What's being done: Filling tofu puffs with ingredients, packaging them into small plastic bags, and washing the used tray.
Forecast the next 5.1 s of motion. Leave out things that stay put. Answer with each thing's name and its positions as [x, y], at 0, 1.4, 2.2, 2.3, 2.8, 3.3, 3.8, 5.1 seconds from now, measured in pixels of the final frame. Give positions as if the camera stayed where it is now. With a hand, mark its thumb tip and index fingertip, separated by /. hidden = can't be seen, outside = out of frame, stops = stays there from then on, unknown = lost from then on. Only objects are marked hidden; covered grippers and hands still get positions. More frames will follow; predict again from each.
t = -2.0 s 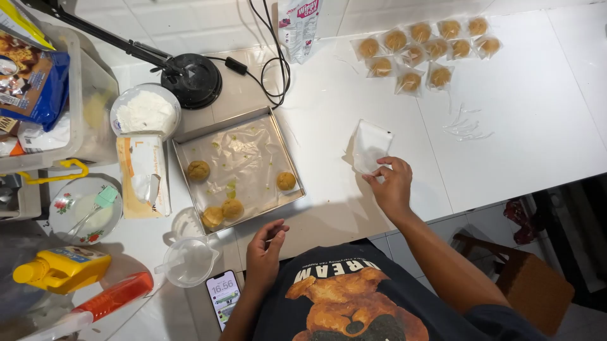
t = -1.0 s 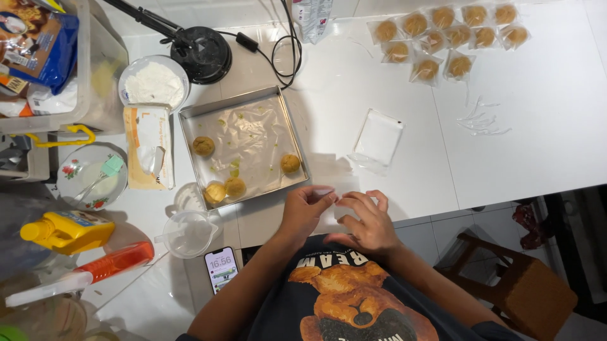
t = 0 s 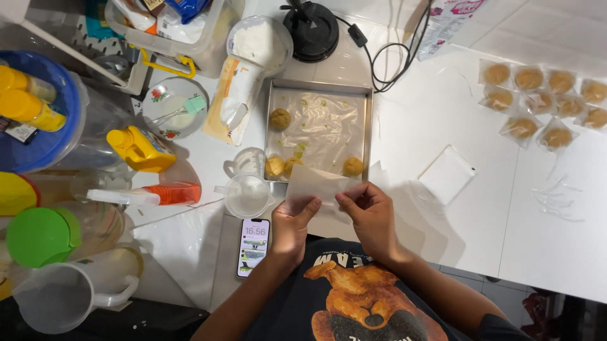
round golden tofu puff: [292, 166] [329, 147] [390, 213] [391, 212] [379, 205] [361, 213] [362, 226] [380, 218]
small clear plastic bag: [318, 188] [257, 240] [351, 202] [357, 201] [360, 201] [351, 207] [358, 219] [379, 214]
left hand: [322, 198]/[316, 197] [254, 244]/[256, 238] [359, 193]/[355, 189] [364, 197]/[359, 191] [365, 200]/[367, 192] [345, 194]/[359, 202] [349, 200]/[366, 222] [363, 214]/[362, 213]
right hand: [337, 194]/[344, 198] [326, 158]/[323, 141] [377, 220]/[395, 202] [381, 217]/[396, 202] [377, 212]/[388, 200] [364, 227]/[373, 210] [383, 211]/[379, 216] [393, 206]/[407, 205]

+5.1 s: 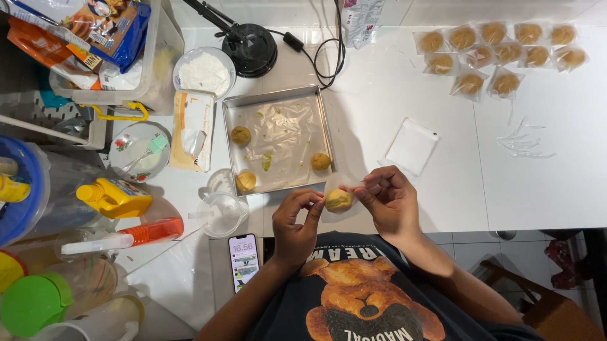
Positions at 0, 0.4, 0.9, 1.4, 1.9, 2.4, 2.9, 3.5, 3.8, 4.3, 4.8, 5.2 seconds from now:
round golden tofu puff: [338, 200] [338, 192] [381, 206] [391, 204] [393, 201] [394, 203] [392, 199] [390, 196] [387, 197] [388, 198] [393, 191] [396, 192]
small clear plastic bag: [339, 196] [344, 183] [381, 188] [400, 194] [394, 197] [395, 200] [400, 189] [396, 185] [392, 185] [389, 187] [398, 184] [400, 185]
left hand: [323, 200]/[322, 200] [316, 185]/[320, 191] [372, 191]/[368, 183] [383, 183]/[386, 182] [391, 183]/[388, 179] [391, 189]/[389, 179] [383, 187]/[385, 180] [380, 184]/[385, 177] [380, 185]/[385, 178] [377, 180]/[371, 167] [376, 147]/[377, 146] [355, 135]/[365, 126]
right hand: [350, 186]/[363, 181] [369, 176]/[380, 171] [403, 185]/[408, 181] [425, 187]/[427, 181] [391, 178]/[393, 176] [393, 175]/[399, 177] [478, 152]/[476, 153] [489, 169]/[477, 157] [401, 190]/[402, 175] [399, 188]/[401, 195] [409, 189]/[408, 197] [414, 189]/[412, 195]

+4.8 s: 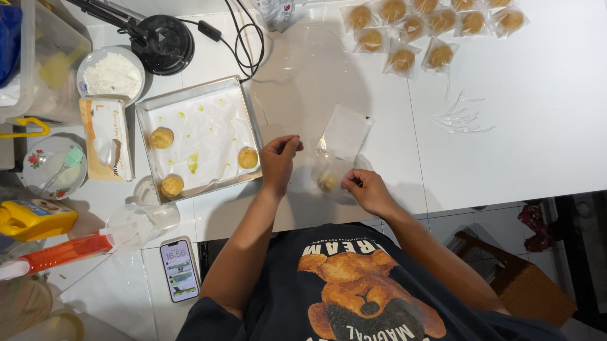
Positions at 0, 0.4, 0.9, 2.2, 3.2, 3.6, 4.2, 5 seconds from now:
round golden tofu puff: [327, 182] [331, 183] [334, 180] [336, 189] [333, 176] [333, 177] [331, 174] [361, 182]
small clear plastic bag: [331, 175] [335, 175] [338, 172] [338, 187] [336, 174] [336, 173] [332, 172] [363, 179]
left hand: [297, 140]/[300, 138] [277, 129]/[287, 118] [326, 169]/[326, 169] [321, 186]/[321, 184] [321, 180]/[320, 174] [320, 181]/[317, 177] [320, 179]/[312, 168] [341, 178]/[342, 177]
right hand: [342, 179]/[343, 187] [349, 178]/[349, 184] [354, 171]/[354, 175] [357, 183]/[358, 179] [352, 177]/[359, 163] [349, 174]/[359, 158] [345, 171]/[349, 156] [379, 175]/[379, 165]

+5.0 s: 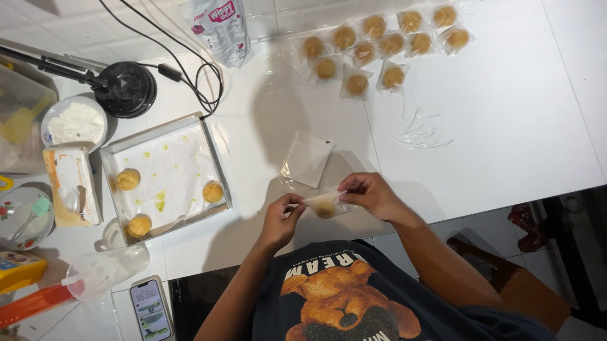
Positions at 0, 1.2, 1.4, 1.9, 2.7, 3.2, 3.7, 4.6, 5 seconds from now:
round golden tofu puff: [324, 207] [425, 81] stops
small clear plastic bag: [325, 205] [422, 82] stops
small clear plastic bag: hidden hidden hidden [295, 168] [216, 238] [208, 233] [195, 231] [140, 284] outside
left hand: [303, 206]/[305, 204] [243, 255]/[241, 251] [236, 253]/[235, 248] [223, 258]/[224, 251] [191, 237]/[219, 231] [212, 247]/[213, 241] [179, 245]/[188, 233] [141, 290]/[148, 293] outside/[80, 339]
right hand: [339, 200]/[339, 189] [291, 201]/[284, 195] [298, 189]/[294, 179] [306, 176]/[308, 184] [222, 245]/[222, 240] [201, 242]/[191, 216] [201, 225]/[201, 221] [144, 202]/[133, 183] [131, 195]/[115, 179]

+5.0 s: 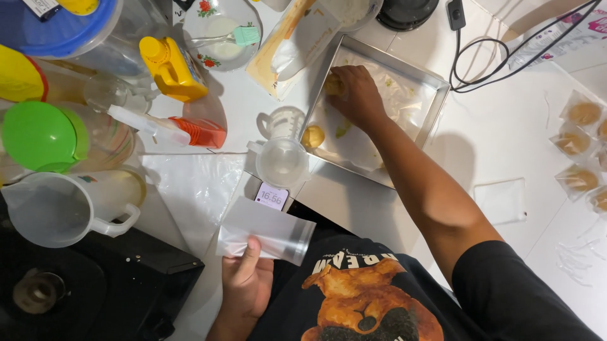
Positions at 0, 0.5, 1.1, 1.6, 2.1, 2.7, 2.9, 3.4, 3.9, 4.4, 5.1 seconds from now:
round golden tofu puff: [333, 84] [397, 112] [495, 242] [514, 251] [488, 236] [489, 241] [475, 236] [462, 250] [495, 273] [494, 267] [526, 282]
small clear plastic bag: [266, 232] [335, 196] [457, 197] [475, 213] [461, 212] [471, 215] [467, 214] [470, 235] [502, 267] [498, 265] [525, 282]
left hand: [256, 239]/[247, 210] [316, 207]/[319, 194] [458, 202]/[451, 191] [490, 235]/[472, 221] [482, 231]/[472, 219] [489, 241]/[475, 217] [479, 240]/[469, 216] [474, 244]/[458, 245] [506, 255]/[482, 271] [491, 260]/[489, 285] [522, 280]/[514, 273]
right hand: [330, 99]/[332, 72] [402, 111]/[394, 103] [472, 242]/[516, 238] [498, 247]/[534, 253] [470, 238]/[504, 235] [476, 246]/[510, 246] [473, 249]/[501, 247] [509, 261]/[535, 243] [532, 274]/[528, 277] [516, 272]/[511, 272] [545, 281]/[537, 278]

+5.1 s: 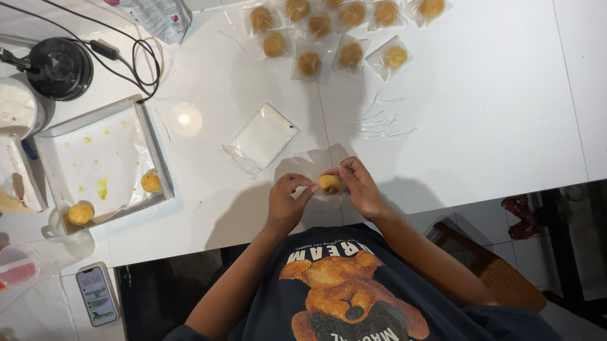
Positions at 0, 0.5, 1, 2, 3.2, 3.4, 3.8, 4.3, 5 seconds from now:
round golden tofu puff: [329, 183] [347, 178] [339, 170] [335, 167] [340, 173] [342, 170] [344, 178] [341, 183] [337, 187]
small clear plastic bag: [327, 183] [344, 174] [334, 160] [323, 157] [340, 163] [342, 163] [345, 170] [340, 177] [335, 183]
left hand: [317, 186]/[314, 184] [330, 181]/[328, 182] [320, 168]/[318, 163] [270, 254]/[263, 264] [332, 159]/[331, 155] [325, 162]/[326, 161] [330, 171]/[329, 160] [326, 165]/[330, 160] [326, 170]/[330, 165]
right hand: [343, 168]/[338, 171] [368, 172]/[365, 173] [356, 163]/[354, 161] [338, 152]/[339, 145] [349, 162]/[350, 163] [360, 160]/[358, 164] [360, 167]/[359, 171] [354, 165]/[357, 167] [331, 159]/[335, 163]

